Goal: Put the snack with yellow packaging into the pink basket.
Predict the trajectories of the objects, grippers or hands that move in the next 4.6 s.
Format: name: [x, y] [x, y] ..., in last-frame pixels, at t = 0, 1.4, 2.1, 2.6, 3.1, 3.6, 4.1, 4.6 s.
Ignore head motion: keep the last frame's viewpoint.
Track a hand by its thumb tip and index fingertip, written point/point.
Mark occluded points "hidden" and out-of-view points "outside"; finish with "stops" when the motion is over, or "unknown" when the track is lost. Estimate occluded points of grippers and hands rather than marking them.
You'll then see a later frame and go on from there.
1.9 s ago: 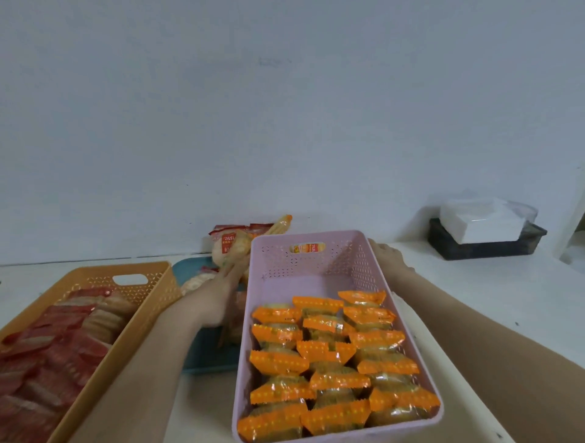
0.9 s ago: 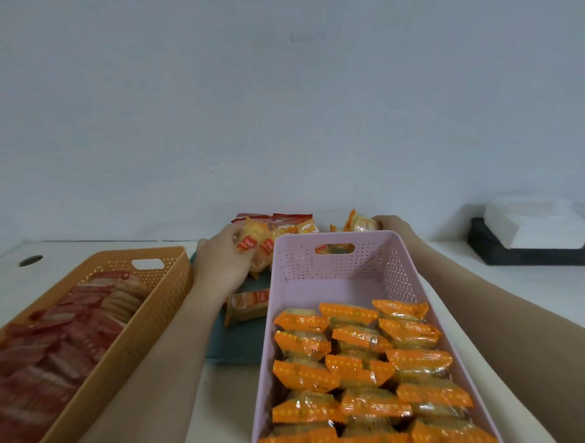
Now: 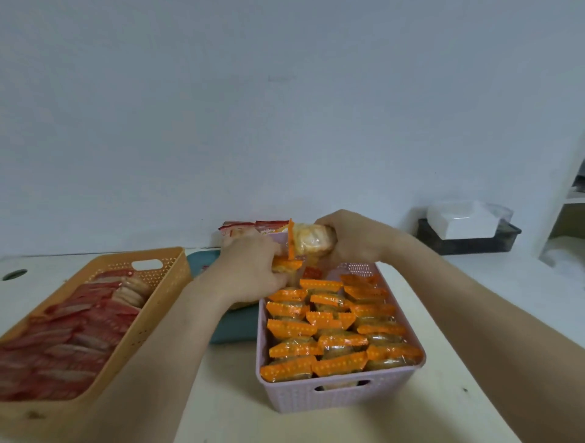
yellow snack packet: [286, 268] [294, 274] [285, 294] stops
pair of yellow snack packets: [311, 241] [340, 275] [339, 283] stops
yellow snack packet: hidden hidden hidden hidden [235, 265] [227, 272] [248, 207] [289, 268]
pair of yellow snack packets: hidden hidden hidden [290, 235] [304, 235] [299, 215] [311, 193] [320, 227]
left hand: [295, 271]/[279, 276] [320, 262]/[319, 265] [247, 212]/[252, 199] [283, 269]/[288, 250] [277, 241]/[278, 222] [272, 242]/[264, 244] [241, 170]/[248, 170] [309, 256]/[307, 255]
right hand: [315, 266]/[316, 249] [339, 266]/[341, 273] [324, 192]/[317, 193] [316, 262]/[275, 238] [316, 254]/[292, 238] [303, 224]/[291, 200] [316, 208]/[305, 164] [321, 269]/[304, 208]

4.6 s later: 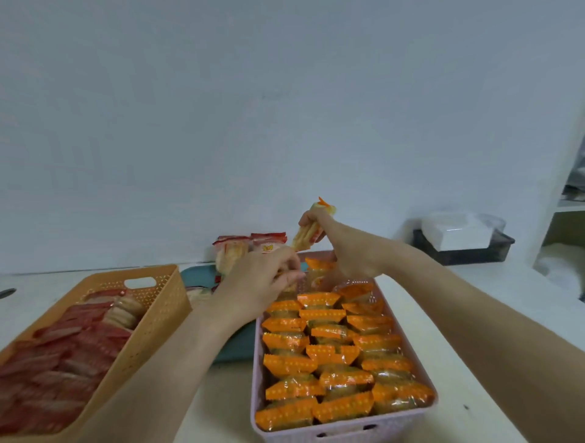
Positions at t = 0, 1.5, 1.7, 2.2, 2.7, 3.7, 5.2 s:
yellow snack packet: [285, 285] [305, 286] [302, 282] [290, 294] [277, 307] stops
pair of yellow snack packets: [315, 242] [341, 270] [329, 276] [321, 290] [334, 299] stops
yellow snack packet: [234, 317] [234, 317] [234, 317] [234, 317] [234, 317] [242, 249] [268, 287]
yellow snack packet: hidden hidden hidden hidden hidden [308, 263] [303, 282]
left hand: [305, 272]/[303, 271] [320, 277]/[321, 272] [316, 269]/[318, 277] [307, 283]/[315, 283] [234, 276]/[243, 262] [257, 231]/[238, 223] [237, 284]/[248, 252]
right hand: [317, 285]/[299, 223] [337, 269]/[326, 263] [324, 275]/[321, 283] [325, 278]/[322, 289] [358, 235]/[348, 226] [310, 279]/[306, 252] [306, 273]/[301, 272]

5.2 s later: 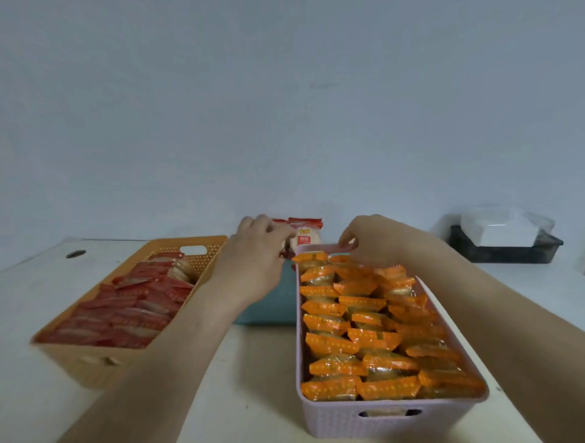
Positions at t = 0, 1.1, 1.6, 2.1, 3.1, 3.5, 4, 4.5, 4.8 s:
pink plastic basket: [377, 338] [377, 338] [377, 338] [377, 338] [377, 338] [373, 334] [458, 300] [452, 281] [434, 265]
yellow snack packet: hidden [272, 234] [309, 194] [378, 233] [386, 262] hidden hidden hidden hidden
left hand: [283, 254]/[294, 227] [280, 247]/[256, 228] [322, 205]/[311, 193] [358, 256]/[358, 248] [318, 260]/[300, 238] [333, 331]/[347, 304] [421, 279]/[430, 271] [413, 268]/[430, 262] [397, 252]/[416, 246]
right hand: [346, 250]/[340, 251] [329, 233]/[320, 221] [315, 186]/[312, 189] [374, 230]/[369, 224] [385, 258]/[395, 246] [430, 312]/[409, 316] [525, 281]/[508, 289] [508, 252]/[495, 259] [495, 241]/[491, 252]

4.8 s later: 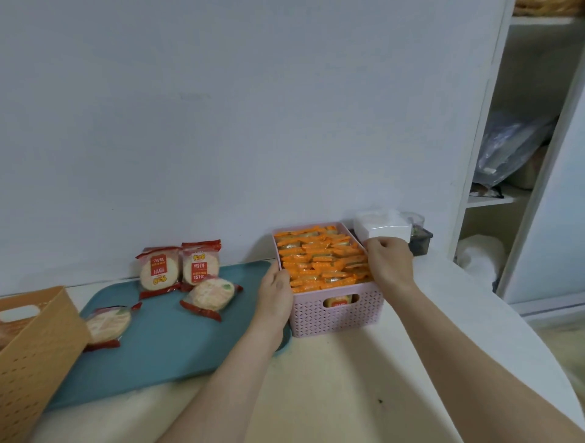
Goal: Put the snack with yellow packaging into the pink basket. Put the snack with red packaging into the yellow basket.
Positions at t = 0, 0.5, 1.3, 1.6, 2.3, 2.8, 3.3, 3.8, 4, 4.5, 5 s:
pink plastic basket: [327, 277] [318, 270] [335, 258] stops
yellow plastic basket: [32, 356] [32, 356] outside outside [219, 373] [239, 373] stops
red rice cracker packet: [108, 325] [108, 325] [108, 325] [108, 325] [108, 325] [110, 328] [122, 325] [95, 266] [107, 243] [169, 273] [192, 294]
red rice cracker packet: [211, 296] [211, 296] [211, 296] [211, 296] hidden hidden [212, 297] [205, 234] [213, 258] [201, 333] [215, 341]
left hand: [286, 271]/[305, 262] [279, 255]/[284, 250] outside outside outside [98, 321]/[98, 300] [125, 318]/[111, 288] [79, 256]/[69, 234] [75, 233]/[58, 216] [149, 267]/[139, 252] [180, 293]/[183, 282]
right hand: [373, 246]/[370, 259] [339, 227]/[335, 235] outside/[38, 359] outside/[25, 344] [162, 404]/[191, 359] [196, 249]/[216, 237] [200, 299]/[218, 285] [201, 224]/[200, 216] [198, 247]/[195, 233] [167, 337]/[177, 329] [181, 301]/[189, 266]

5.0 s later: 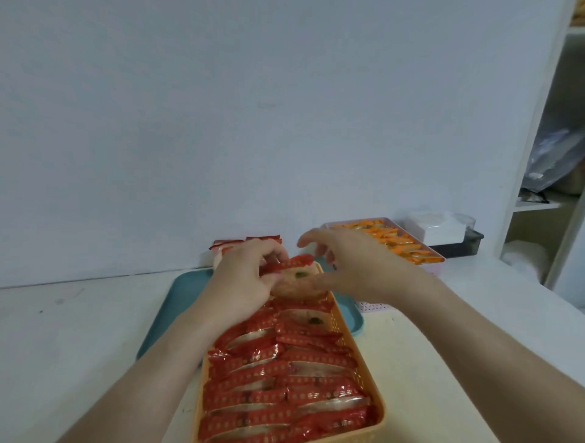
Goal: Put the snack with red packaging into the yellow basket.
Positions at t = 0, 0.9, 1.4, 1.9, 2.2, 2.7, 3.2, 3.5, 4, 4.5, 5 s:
red rice cracker packet: [292, 275] [305, 305] [305, 305] [305, 305] [305, 305] hidden hidden hidden hidden hidden hidden
pair of red rice cracker packets: [226, 249] [226, 249] [229, 259] [230, 266] [217, 241] [230, 249] [242, 259] [242, 252] [257, 258] [277, 260] [277, 275]
pair of red rice cracker packets: [265, 240] [265, 240] [265, 240] [261, 259] [267, 228] [283, 266] [291, 278] [293, 286] [298, 281] [303, 291] [303, 291]
left hand: [284, 273]/[291, 263] [255, 263]/[265, 258] [232, 263]/[215, 249] [236, 266]/[211, 244] [225, 242]/[215, 233] [240, 262]/[225, 233] [248, 277]/[242, 240] [246, 271]/[234, 232] [254, 278]/[254, 240] [254, 273]/[258, 244] [249, 277]/[248, 284]
right hand: [297, 277]/[295, 249] [293, 284]/[289, 281] [278, 252]/[282, 245] [263, 260]/[275, 244] [269, 226]/[268, 208] [284, 278]/[279, 254] [290, 281]/[297, 275] [314, 289]/[300, 296] [292, 273]/[305, 248] [297, 260]/[286, 229] [303, 266]/[296, 262]

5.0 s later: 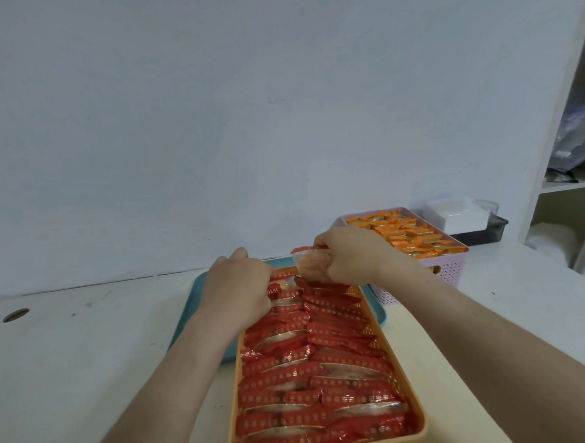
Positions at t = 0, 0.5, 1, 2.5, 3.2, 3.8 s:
pink plastic basket: [409, 247] [409, 247] [409, 247] [409, 247] [409, 247] [395, 254]
yellow plastic basket: [320, 358] [320, 358] [320, 358] [233, 287] [214, 289] [214, 289]
pair of red rice cracker packets: [297, 272] [298, 274] [291, 289] hidden hidden hidden
left hand: [270, 275]/[269, 281] [278, 274]/[280, 281] [286, 286]/[285, 262] [172, 291]/[187, 287] [271, 272]/[288, 264] [382, 257]/[395, 267]
right hand: [324, 262]/[316, 258] [319, 281]/[317, 270] [295, 257]/[308, 258] [268, 271]/[249, 277] [360, 230]/[354, 224] [458, 245]/[443, 256]

